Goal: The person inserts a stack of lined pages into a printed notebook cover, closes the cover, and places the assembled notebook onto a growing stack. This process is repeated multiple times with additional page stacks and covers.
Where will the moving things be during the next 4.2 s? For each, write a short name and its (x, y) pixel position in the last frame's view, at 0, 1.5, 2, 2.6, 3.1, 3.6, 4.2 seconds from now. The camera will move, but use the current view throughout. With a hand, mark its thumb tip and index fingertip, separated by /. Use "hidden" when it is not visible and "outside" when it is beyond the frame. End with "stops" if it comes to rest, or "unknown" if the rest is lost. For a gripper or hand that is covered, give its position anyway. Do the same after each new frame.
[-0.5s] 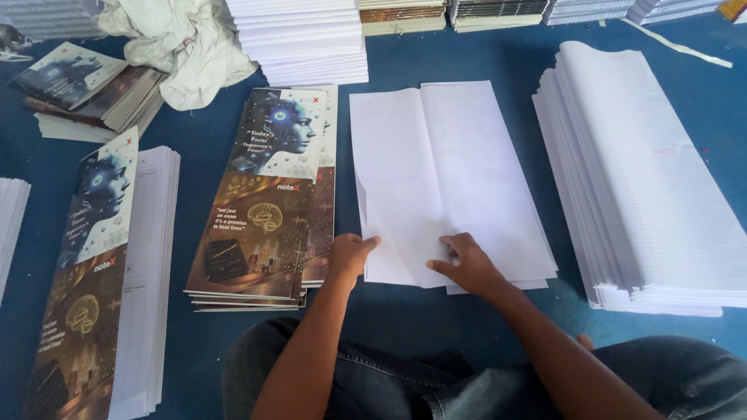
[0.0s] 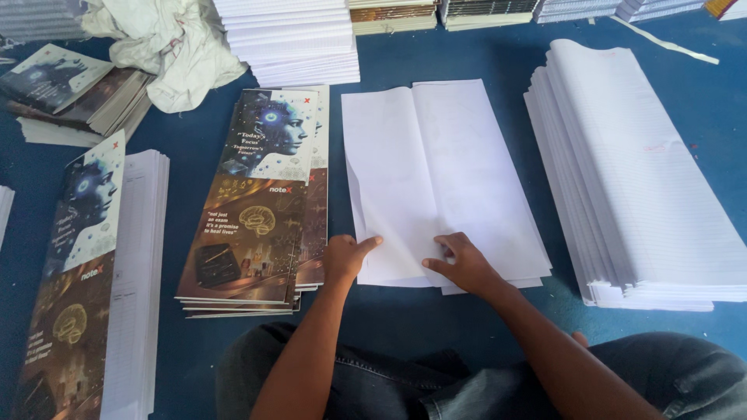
folded bundle of lined pages: (649, 163) (649, 163) (651, 158) (648, 159) (641, 161) (636, 165) (624, 165)
left hand: (381, 241)/(356, 259) (364, 237)/(357, 230) (366, 242)/(355, 231) (356, 243)/(346, 222) (353, 247)/(342, 225) stops
right hand: (425, 265)/(440, 242) (547, 174)/(555, 143) (599, 204)/(630, 177) (604, 198)/(625, 179) (617, 181)/(661, 180) (624, 188)/(684, 200) (643, 189)/(673, 201)

